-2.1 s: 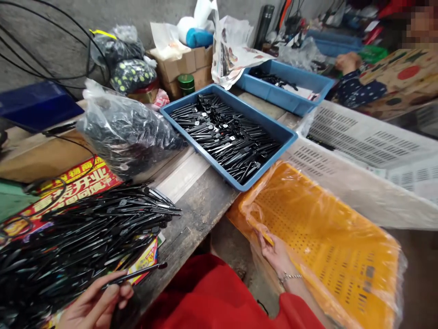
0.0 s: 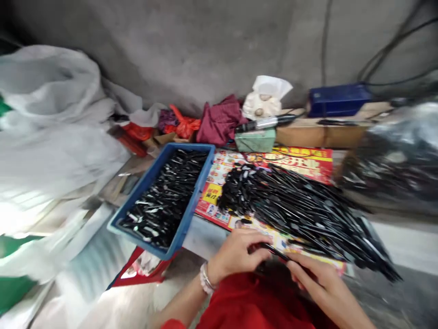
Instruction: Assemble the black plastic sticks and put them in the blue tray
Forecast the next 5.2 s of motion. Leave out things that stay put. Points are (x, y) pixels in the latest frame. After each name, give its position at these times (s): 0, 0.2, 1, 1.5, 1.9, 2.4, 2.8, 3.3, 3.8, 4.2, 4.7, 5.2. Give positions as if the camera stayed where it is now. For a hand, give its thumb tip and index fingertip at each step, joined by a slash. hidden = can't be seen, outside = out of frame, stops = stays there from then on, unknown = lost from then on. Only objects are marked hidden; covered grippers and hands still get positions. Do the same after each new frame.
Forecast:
black plastic stick: hidden hidden hidden hidden (363, 235) (361, 265) (304, 257) (313, 257) (332, 259) (307, 257) (298, 254) (298, 257)
left hand: (269, 253)/(272, 246) (261, 256)/(260, 253) (205, 148)/(198, 149) (248, 206)/(247, 206) (230, 213)/(234, 214) (249, 217)/(252, 217) (278, 233)/(282, 232) (291, 244)/(293, 241) (289, 236)/(293, 237) (295, 240)/(303, 244) (294, 253)/(306, 256) (291, 253)/(302, 256)

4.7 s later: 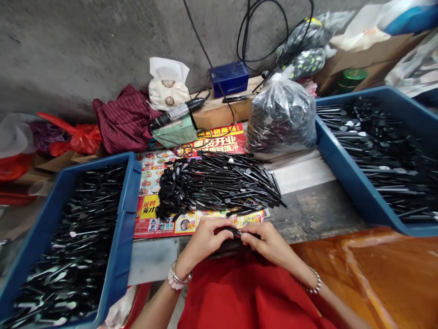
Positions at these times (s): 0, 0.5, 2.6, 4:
left hand: (231, 234)/(240, 231) (229, 234)/(237, 232) (104, 175)/(109, 168) (162, 166)/(166, 162)

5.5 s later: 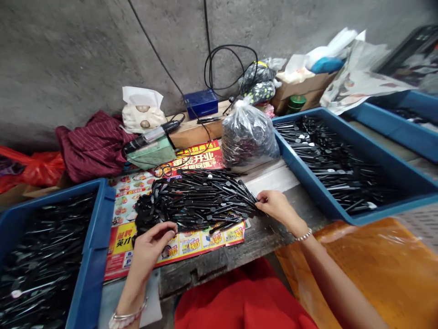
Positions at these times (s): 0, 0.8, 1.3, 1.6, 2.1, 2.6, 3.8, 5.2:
black plastic stick: hidden (259, 210) (244, 234) (237, 236) (227, 254) (224, 250) (223, 248) (201, 222)
left hand: (175, 232)/(176, 228) (196, 238)/(199, 236) (210, 240)/(212, 235) (218, 248)/(222, 238) (220, 254)/(225, 247) (215, 255)/(221, 246) (213, 242)/(222, 240) (195, 224)/(201, 218)
right hand: (260, 203)/(258, 204) (264, 217)/(259, 209) (238, 238)/(240, 234) (235, 239)/(236, 235) (232, 260)/(231, 257) (224, 255)/(228, 263) (228, 247)/(234, 262) (205, 218)/(213, 228)

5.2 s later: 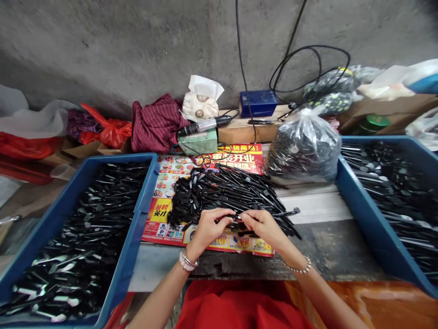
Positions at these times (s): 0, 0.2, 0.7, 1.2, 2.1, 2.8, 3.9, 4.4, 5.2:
black plastic stick: (237, 218) (237, 215) (239, 220) (242, 225) (222, 222) hidden hidden hidden hidden
black plastic stick: hidden hidden hidden hidden hidden hidden (291, 245) (262, 252) (297, 251)
left hand: (230, 218)/(236, 215) (232, 218)/(236, 211) (233, 222)/(239, 220) (237, 226)/(243, 227) (216, 210)/(221, 208) (139, 161)/(142, 156) (181, 226)/(187, 223) (188, 231)/(191, 224) (191, 220)/(195, 212)
right hand: (241, 216)/(247, 229) (243, 216)/(239, 220) (248, 224)/(241, 221) (254, 229)/(243, 226) (256, 243)/(248, 236) (308, 234)/(300, 223) (296, 250)/(288, 246) (269, 257)/(265, 255) (288, 253)/(281, 251)

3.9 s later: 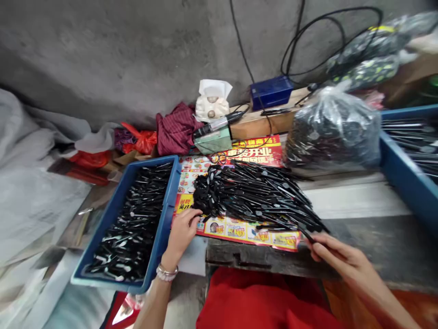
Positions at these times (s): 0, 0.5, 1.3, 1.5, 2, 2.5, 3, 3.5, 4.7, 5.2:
black plastic stick: (308, 237) (276, 243) (313, 242) (327, 241) (322, 220) (281, 229) (281, 226) (274, 234) (264, 240) (263, 237)
left hand: (197, 218)/(202, 216) (204, 222)/(206, 216) (205, 212)/(209, 206) (205, 211)/(208, 208) (206, 210)/(209, 208) (228, 214)/(233, 212) (246, 222)/(252, 221) (255, 231)/(263, 232) (256, 240)/(264, 239) (256, 236)/(263, 235)
right hand: (312, 242)/(306, 238) (281, 248)/(279, 246) (302, 244)/(295, 242) (318, 240)/(311, 242) (318, 219)/(316, 221) (286, 235)/(275, 228) (282, 226)/(278, 225) (274, 233)/(274, 236) (271, 237)/(268, 253) (270, 235)/(268, 252)

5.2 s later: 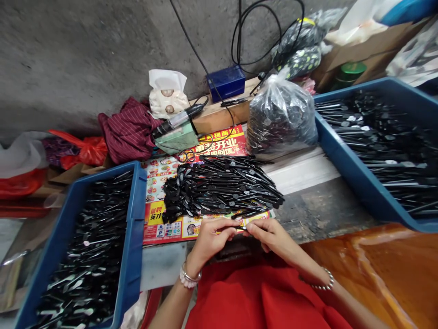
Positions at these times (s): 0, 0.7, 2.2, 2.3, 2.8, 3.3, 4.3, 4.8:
black plastic stick: (241, 228) (239, 222) (240, 233) (239, 233) (239, 234) (238, 230) (235, 235) (214, 239)
left hand: (234, 229)/(241, 226) (233, 224)/(240, 220) (236, 227)/(239, 235) (235, 229)/(238, 235) (234, 230)/(239, 234) (234, 234)/(238, 226) (233, 239)/(236, 230) (214, 235)/(219, 230)
right hand: (246, 225)/(248, 241) (250, 227)/(243, 222) (249, 236)/(242, 233) (249, 235)/(244, 233) (248, 237)/(243, 235) (247, 232)/(243, 233) (243, 234)/(243, 244) unknown

